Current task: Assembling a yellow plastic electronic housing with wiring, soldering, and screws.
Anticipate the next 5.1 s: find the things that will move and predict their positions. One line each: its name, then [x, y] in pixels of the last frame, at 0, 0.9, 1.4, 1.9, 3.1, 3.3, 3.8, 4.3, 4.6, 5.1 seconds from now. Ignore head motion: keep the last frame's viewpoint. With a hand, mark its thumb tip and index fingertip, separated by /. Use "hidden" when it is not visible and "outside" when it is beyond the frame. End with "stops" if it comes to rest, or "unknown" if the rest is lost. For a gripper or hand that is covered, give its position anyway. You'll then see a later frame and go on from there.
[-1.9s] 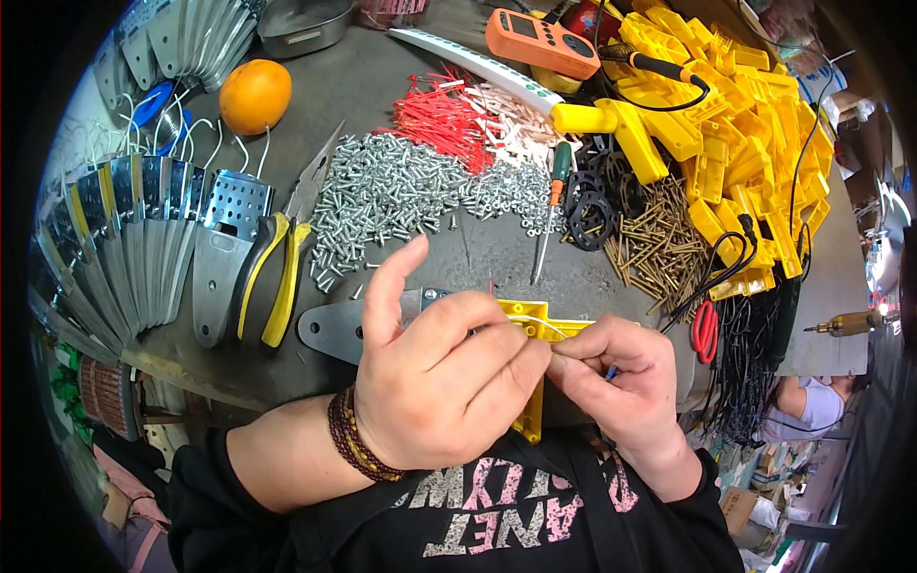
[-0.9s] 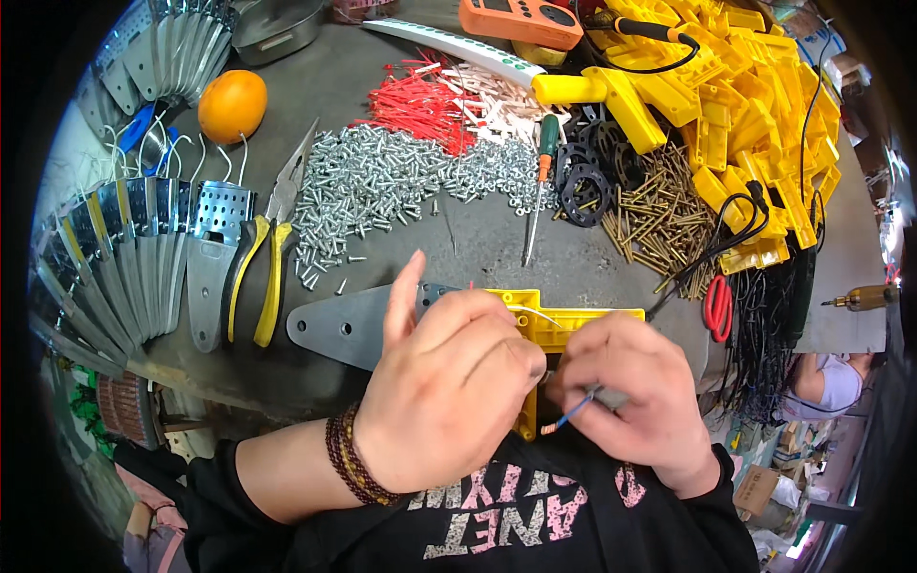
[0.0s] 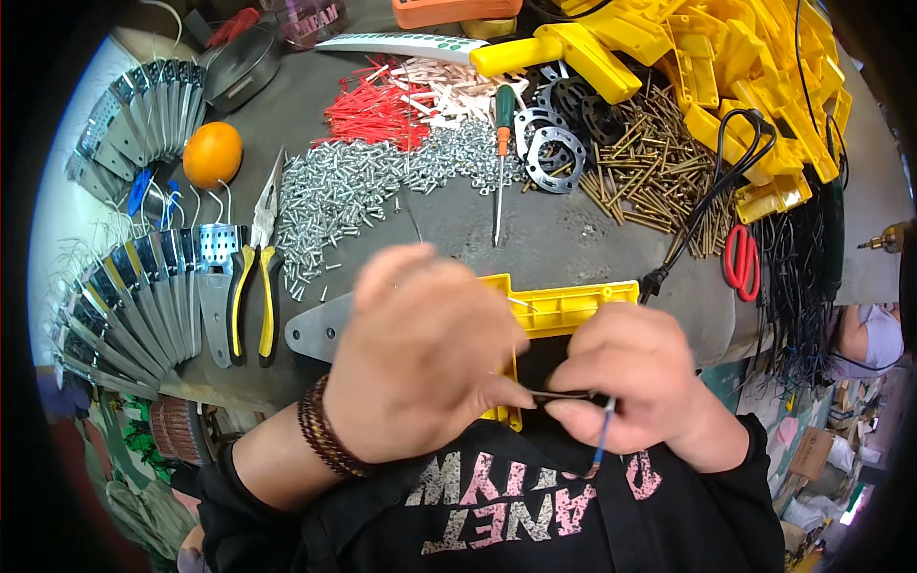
black power cord: [695, 218] [707, 219] [702, 210] [690, 201] [692, 212] [692, 207] [698, 196] [717, 198] [602, 304] [602, 304]
black and orange soldering iron: outside outside outside outside outside outside outside outside outside [692, 83]
white sheet of green stickers: [401, 44] [401, 44] [401, 44] [401, 44] [401, 44] [401, 44] [401, 44] [401, 44] [401, 44] [377, 48]
left hand: [503, 378]/[497, 345] [460, 319]/[467, 299] [475, 303]/[480, 292] [478, 310]/[492, 275] [498, 324]/[504, 303] [493, 329]/[498, 309] [484, 333]/[468, 318] [449, 302]/[441, 285] [428, 181]/[403, 164] [379, 235]/[375, 183]
right hand: [553, 402]/[567, 387] [521, 327]/[534, 309] [551, 360]/[563, 333] [541, 292]/[534, 285] [554, 332]/[553, 319] [550, 310]/[553, 297] [525, 323]/[510, 306] [511, 300]/[500, 280] outside [773, 29]/[724, 7]

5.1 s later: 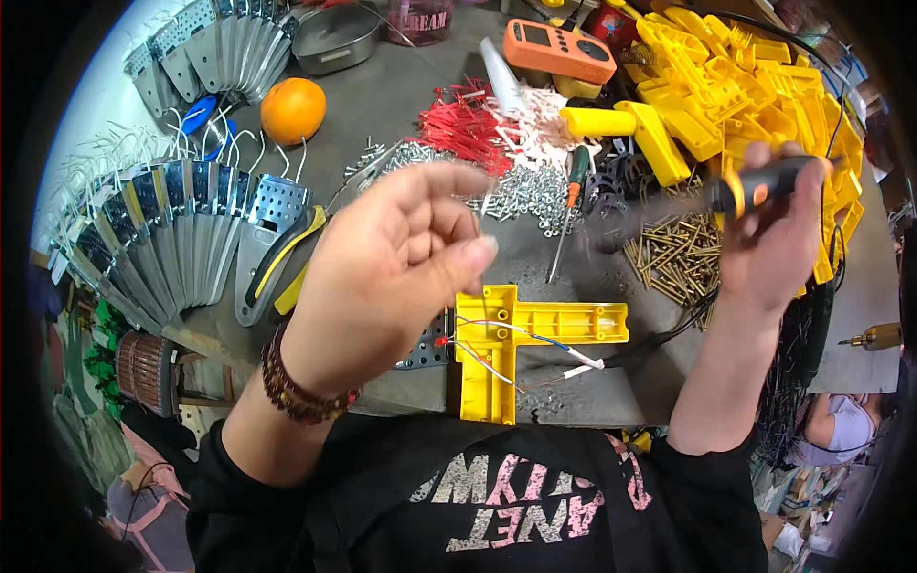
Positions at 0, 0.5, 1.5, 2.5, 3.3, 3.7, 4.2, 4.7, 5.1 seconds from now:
yellow housing half with metal heating plate: [484, 335] [484, 335] [484, 335] [484, 335] [484, 335] [484, 335] [484, 335] [484, 335] [508, 336]
black and orange soldering iron: [738, 192] [667, 216] [668, 219] [643, 258] [642, 259] [780, 233] [862, 203] [693, 57] [665, 64]
thin solder wire: [484, 205] [511, 237] [501, 247] [506, 285] [503, 237] [465, 135] [424, 39] stops
yellow plastic housing cover: hidden hidden hidden hidden hidden hidden [658, 41] [462, 111] [451, 96]
white sheet of green stickers: [500, 77] [522, 87] [517, 92] [504, 106] [504, 106] [494, 69] [467, 93] stops
left hand: [488, 247]/[488, 200] [507, 280]/[503, 248] [501, 298]/[493, 272] [477, 371]/[470, 351] [462, 327]/[460, 298] [488, 185]/[529, 133] [671, 88]/[687, 83] [523, 216]/[556, 181] [486, 372]/[505, 358]
right hand: [807, 160]/[777, 135] [737, 150]/[700, 150] [744, 153]/[701, 150] [718, 157]/[673, 161] [718, 162]/[671, 161] [847, 214]/[818, 186] [891, 278]/[883, 244] [688, 65]/[697, 49] [616, 372]/[626, 346]

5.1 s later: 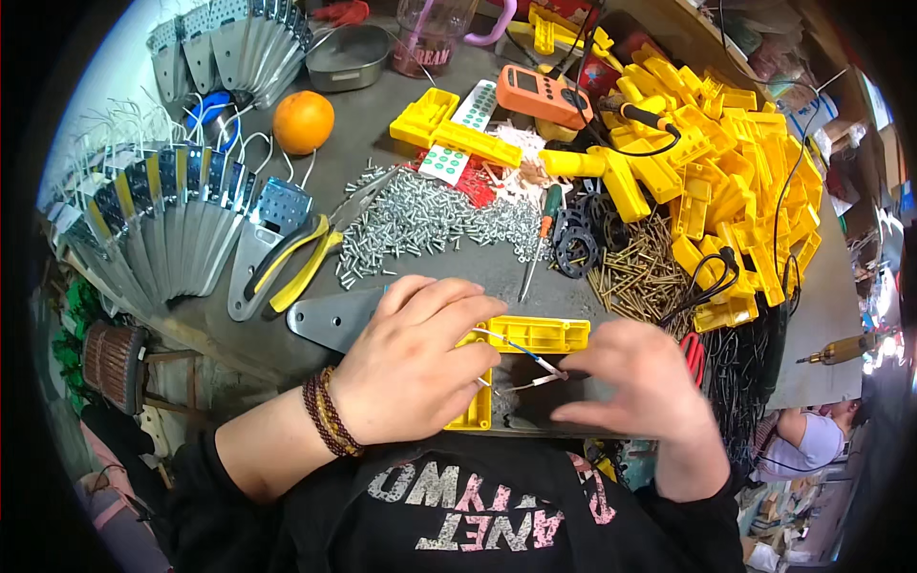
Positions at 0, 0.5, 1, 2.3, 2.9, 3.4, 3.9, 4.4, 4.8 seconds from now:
yellow housing half with metal heating plate: [484, 344] [477, 342] [477, 331] [484, 362] [471, 355] [474, 361] [469, 398] [457, 379] [458, 377]
black power cord: [685, 304] [660, 306] [645, 295] [608, 348] stops
green and orange screwdriver: [546, 226] [546, 226] [546, 226] [573, 215] [613, 267] [631, 304] [583, 332] [592, 361] [591, 382]
left hand: [464, 375]/[482, 361] [467, 365]/[464, 357] [469, 369]/[460, 361] [467, 335]/[474, 321] [471, 336]/[477, 317] [475, 337]/[481, 321] [467, 324]/[482, 309] [461, 326]/[472, 312] [463, 323]/[473, 314]
right hand: [579, 381]/[587, 358] [537, 363]/[543, 342] [527, 367]/[530, 345] [581, 188]/[580, 206] [677, 244]/[570, 280] [658, 291]/[583, 306] [659, 315]/[534, 354] [645, 379]/[549, 389] [618, 370]/[549, 376]

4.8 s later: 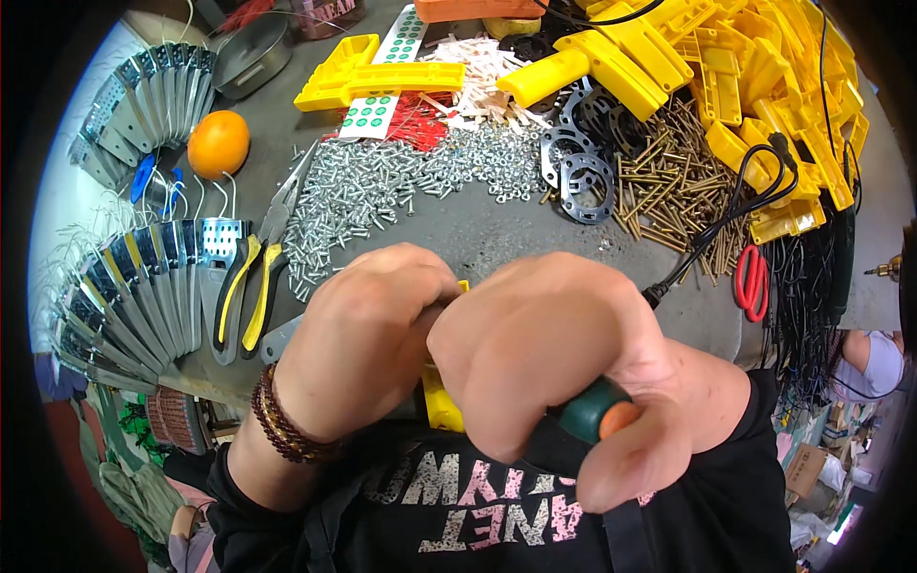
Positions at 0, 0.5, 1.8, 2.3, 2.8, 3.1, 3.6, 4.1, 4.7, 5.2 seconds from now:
yellow housing half with metal heating plate: [437, 381] hidden [452, 311] [434, 317] [448, 314] [455, 312] [420, 311] [401, 311] [420, 326] [374, 300]
black power cord: [705, 238] hidden [715, 215] [707, 241] stops
yellow plastic housing cover: [370, 79] [370, 79] [370, 79] [370, 79] outside [734, 294] [477, 316] [454, 311] [464, 311] [566, 280]
green and orange screwdriver: [590, 411] hidden [500, 69] stops
left hand: [433, 308]/[443, 293] [583, 431]/[671, 276] [461, 358]/[452, 317] [437, 345]/[432, 310] [447, 335]/[436, 308] [447, 331]/[436, 297] [386, 326]/[368, 219] [420, 316]/[402, 250] [444, 318]/[455, 231] [528, 314]/[559, 233]
right hand: [588, 475]/[513, 415] [391, 294]/[389, 326] [614, 286]/[616, 270] [513, 135]/[514, 118] [454, 90]/[469, 64] [676, 291]/[646, 218] [535, 314]/[516, 253] [503, 303]/[509, 249] [488, 243]/[526, 257] [669, 180]/[662, 156]

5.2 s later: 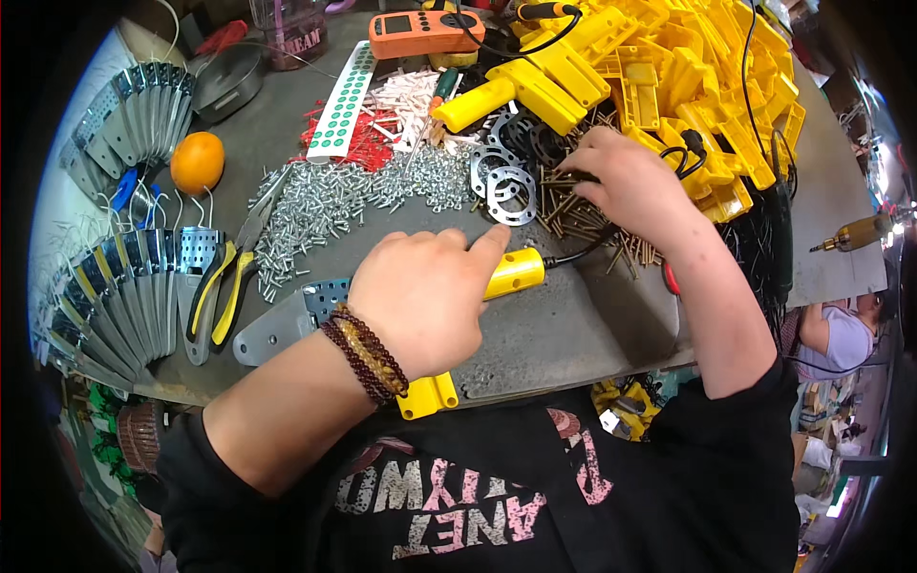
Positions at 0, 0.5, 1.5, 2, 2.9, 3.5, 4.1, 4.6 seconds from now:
yellow housing half with metal heating plate: [330, 304] [317, 306] [306, 309] [340, 301] [366, 294] [372, 313] [366, 307] [359, 316]
yellow plastic housing cover: [494, 276] [454, 279] [451, 287] [436, 353] [460, 360] [434, 308] [426, 307] [413, 313]
long brass screw: hidden [520, 200] [468, 339] hidden hidden hidden hidden hidden
left hand: [462, 307]/[484, 235] [494, 281]/[470, 231] [450, 251]/[466, 213] [455, 253]/[478, 224] [464, 260]/[475, 230] [302, 267]/[302, 257] [419, 437]/[418, 420] [399, 428]/[400, 414]
right hand: [584, 182]/[576, 162] [536, 165]/[539, 162] [504, 344]/[496, 337] [474, 320]/[461, 306] [477, 307]/[460, 299] [385, 217]/[380, 211] [473, 411]/[460, 398] [427, 232]/[422, 218]

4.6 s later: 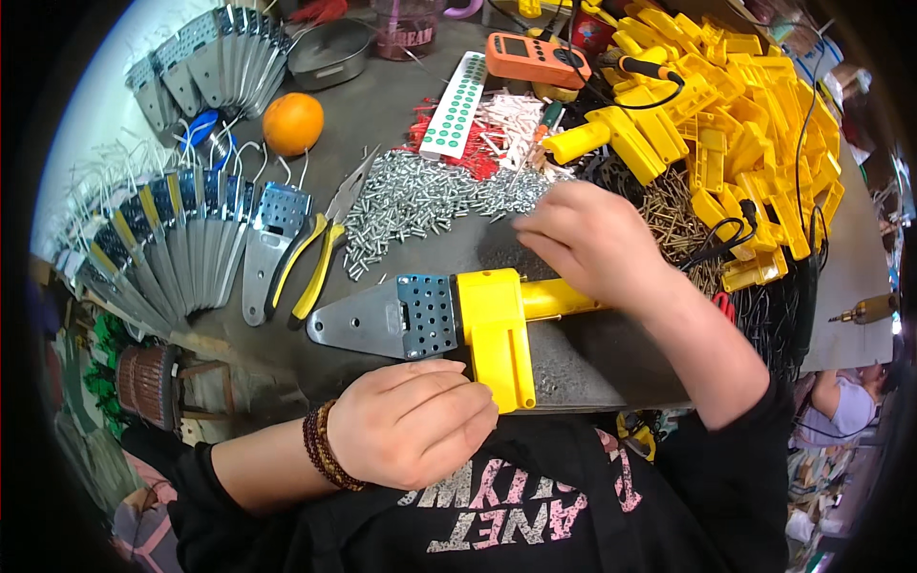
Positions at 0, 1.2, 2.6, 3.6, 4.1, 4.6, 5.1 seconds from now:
yellow housing half with metal heating plate: [451, 312] [454, 315] hidden [428, 296] [428, 302] [433, 299] [441, 294]
yellow plastic housing cover: [499, 321] [505, 323] [497, 339] [580, 309] [501, 402] [506, 401] [513, 395]
black electric screwdriver: [805, 301] [805, 301] [805, 301] [791, 326] [778, 281] [794, 258] [759, 229]
left hand: [478, 425]/[485, 411] [448, 230]/[452, 219] [583, 293]/[579, 279] [576, 331]/[587, 282] [577, 328]/[582, 289] [580, 331]/[576, 289] [580, 323]/[580, 275]
right hand: [534, 250]/[531, 236] [501, 216]/[504, 207] [602, 339]/[596, 320] [732, 389]/[770, 303] [710, 377]/[750, 263] [785, 346]/[781, 206] [791, 287]/[740, 157]

